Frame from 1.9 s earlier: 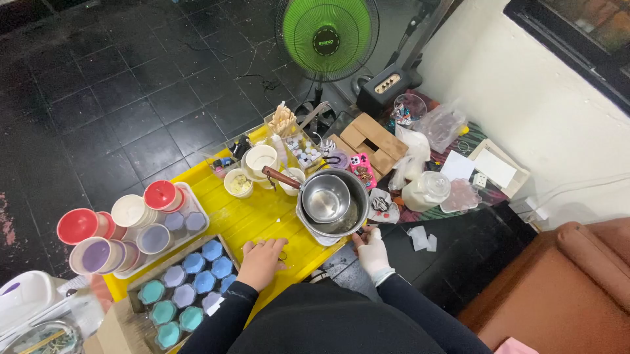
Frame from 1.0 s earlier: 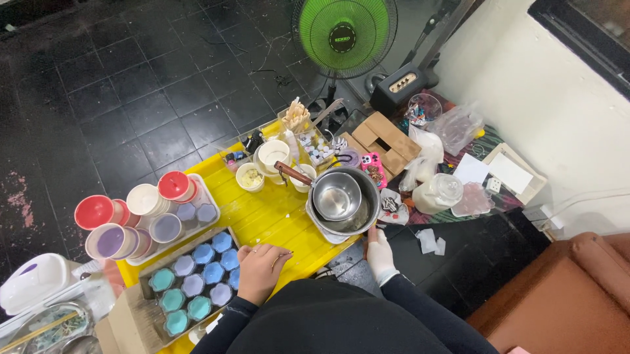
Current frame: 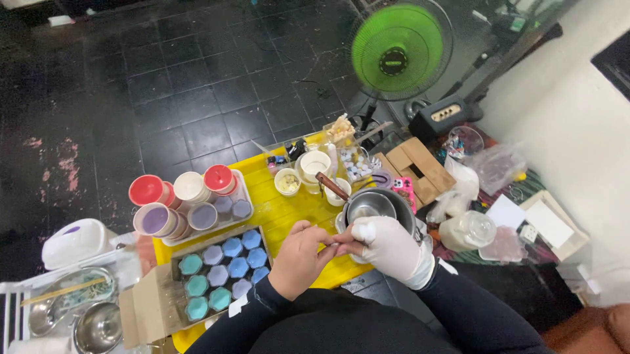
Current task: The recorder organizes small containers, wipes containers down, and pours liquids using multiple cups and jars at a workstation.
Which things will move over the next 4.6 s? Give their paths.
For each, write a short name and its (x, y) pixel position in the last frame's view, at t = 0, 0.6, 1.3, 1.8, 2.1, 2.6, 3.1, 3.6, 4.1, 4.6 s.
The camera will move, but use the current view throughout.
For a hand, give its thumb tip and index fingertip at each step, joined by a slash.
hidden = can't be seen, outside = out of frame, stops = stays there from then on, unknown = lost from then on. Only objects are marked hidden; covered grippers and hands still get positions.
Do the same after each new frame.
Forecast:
white tissue: hidden (213, 322) (213, 322) (217, 317) (261, 286) (293, 269) (319, 223) (323, 219) (328, 216) (332, 213)
left hand: (336, 247)/(328, 240) (292, 269)/(283, 256) (210, 326)/(193, 329) (210, 329)/(205, 328) (250, 297)/(244, 296) (261, 266)/(283, 262) (315, 229)/(312, 221) (337, 217)/(348, 205) (327, 225)/(340, 212) (332, 235)/(338, 226)
right hand: (341, 255)/(338, 241) (346, 132)/(351, 129) (339, 145)/(343, 140) (301, 270)/(295, 267) (259, 298)/(253, 278) (301, 281)/(296, 263) (357, 295)/(347, 281) (412, 232)/(417, 221) (407, 208)/(404, 204) (407, 209)/(405, 207)

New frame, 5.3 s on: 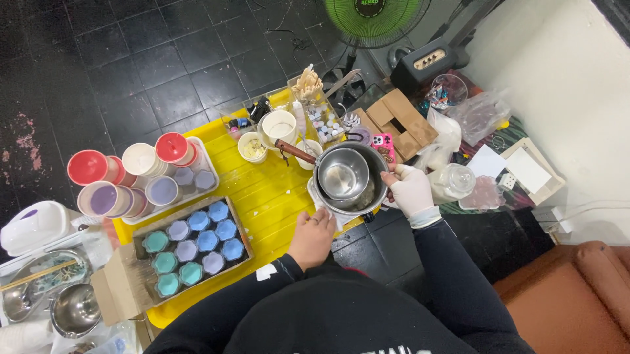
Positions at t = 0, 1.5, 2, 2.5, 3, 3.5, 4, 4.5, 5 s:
white tissue: hidden (308, 203) (313, 192) (294, 212) (275, 220) (263, 233) (264, 186) (256, 199) (269, 165)
left hand: (328, 233)/(331, 216) (295, 210)/(305, 202) (311, 200)/(311, 182) (277, 213)/(279, 201) (260, 227)/(255, 203) (248, 244)/(238, 222) (209, 271)/(205, 251) (199, 276)/(195, 256) (205, 266)/(203, 246)
right hand: (383, 173)/(381, 172) (385, 173)/(382, 172) (384, 174)/(382, 173) (383, 178)/(383, 174) (324, 239)/(320, 227) (276, 236)/(264, 230) (267, 193)/(266, 174) (263, 208)/(257, 190) (267, 187)/(266, 177)

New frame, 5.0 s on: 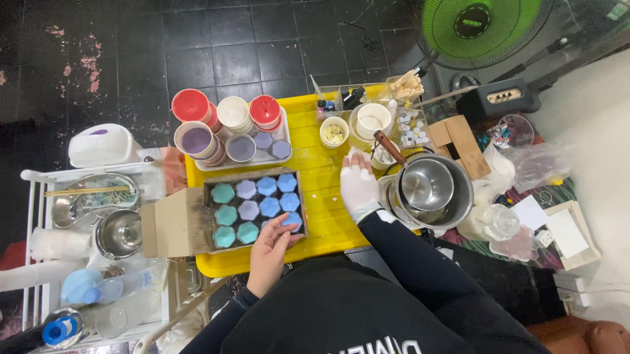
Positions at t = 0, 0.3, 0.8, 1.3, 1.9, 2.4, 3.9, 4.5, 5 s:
white tissue: (356, 154) (361, 174) (342, 195) (360, 203) (330, 205) (364, 210) (334, 238) (347, 194) (315, 205)
left hand: (287, 235)/(287, 215) (292, 235)/(294, 218) (295, 233)/(298, 216) (299, 233)/(303, 217) (293, 238)/(298, 222) (295, 235)/(301, 219) (279, 238)/(286, 222) (272, 237)/(277, 221) (277, 232)/(281, 216)
right hand: (350, 175)/(348, 165) (350, 186)/(351, 164) (342, 216)/(341, 188) (357, 224)/(352, 202) (329, 225)/(327, 193) (370, 236)/(365, 208) (338, 249)/(333, 221) (351, 206)/(345, 186) (322, 221)/(309, 197)

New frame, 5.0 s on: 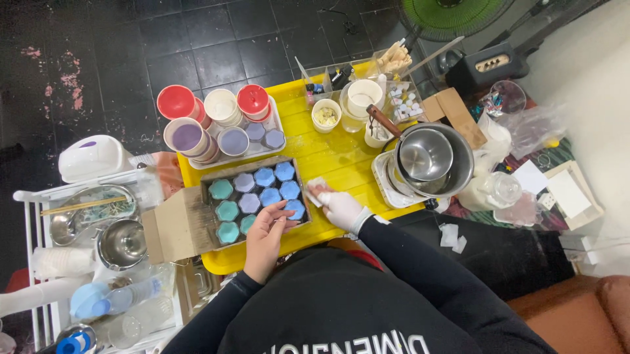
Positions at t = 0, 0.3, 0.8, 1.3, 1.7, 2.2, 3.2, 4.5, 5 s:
white tissue: (316, 190) (322, 207) (323, 141) (302, 145) (350, 134) (322, 140) (304, 142) (317, 162) (350, 181)
left hand: (282, 218)/(285, 203) (282, 212)/(284, 197) (269, 221)/(267, 205) (270, 222)/(269, 207) (283, 211)/(282, 197) (278, 219)/(276, 204) (285, 215)/(283, 201) (292, 210)/(292, 197) (343, 191)/(344, 182)
right hand: (325, 205)/(309, 183) (329, 210)/(313, 199) (322, 151)/(318, 132) (303, 155)/(295, 138) (347, 143)/(354, 125) (319, 157)/(331, 130) (315, 156)/(308, 134) (327, 170)/(317, 149) (344, 189)/(338, 177)

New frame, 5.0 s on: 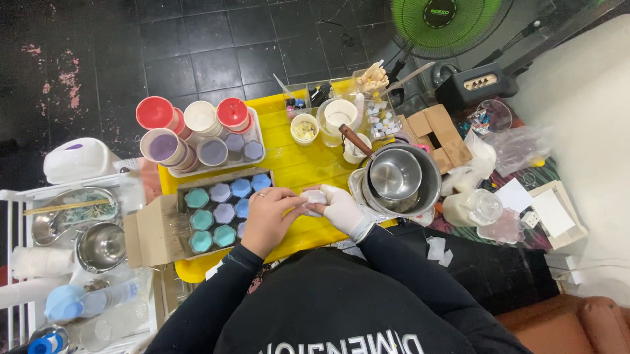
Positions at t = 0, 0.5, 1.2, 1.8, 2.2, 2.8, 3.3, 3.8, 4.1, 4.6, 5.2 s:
white tissue: (313, 200) (302, 202) (295, 206) (303, 203) (311, 206) (294, 169) (286, 203) (302, 186) (316, 185) (291, 198) (325, 175)
left hand: (301, 211)/(303, 202) (285, 210)/(283, 209) (276, 188)/(273, 190) (289, 199)/(284, 199) (289, 200)/(300, 199) (256, 232)/(261, 226) (260, 226)/(265, 219) (264, 223)/(269, 216) (265, 226)/(270, 220) (269, 226)/(274, 220) (270, 228)/(276, 221)
right hand: (309, 206)/(305, 194) (318, 199)/(316, 185) (313, 207)/(305, 202) (313, 199)/(309, 200) (309, 205)/(305, 196) (298, 177)/(297, 160) (296, 207)/(280, 200) (311, 201)/(301, 196) (317, 196)/(310, 181) (300, 203)/(289, 187) (325, 184)/(323, 166)

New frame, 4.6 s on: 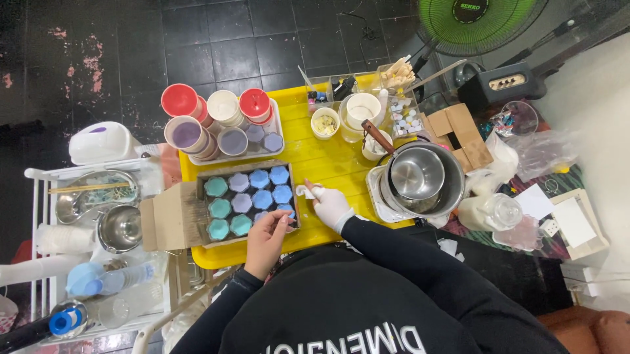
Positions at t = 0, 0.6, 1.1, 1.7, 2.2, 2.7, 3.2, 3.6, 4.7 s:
white tissue: (307, 192) (343, 170) (339, 171) (340, 155) (334, 152) (290, 156) (331, 147) (313, 151) (328, 150)
left hand: (286, 220)/(291, 213) (287, 221)/(293, 215) (282, 224)/(288, 218) (281, 224)/(287, 218) (277, 228)/(283, 222) (274, 230)/(280, 224) (274, 226)/(279, 220) (270, 227)/(275, 221) (273, 223)/(279, 217)
right hand: (316, 198)/(306, 181) (343, 180)/(341, 161) (339, 182)/(339, 160) (340, 172)/(341, 145) (332, 159)/(339, 139) (296, 164)/(287, 145) (338, 156)/(338, 147) (314, 158)/(315, 151) (330, 160)/(329, 149)

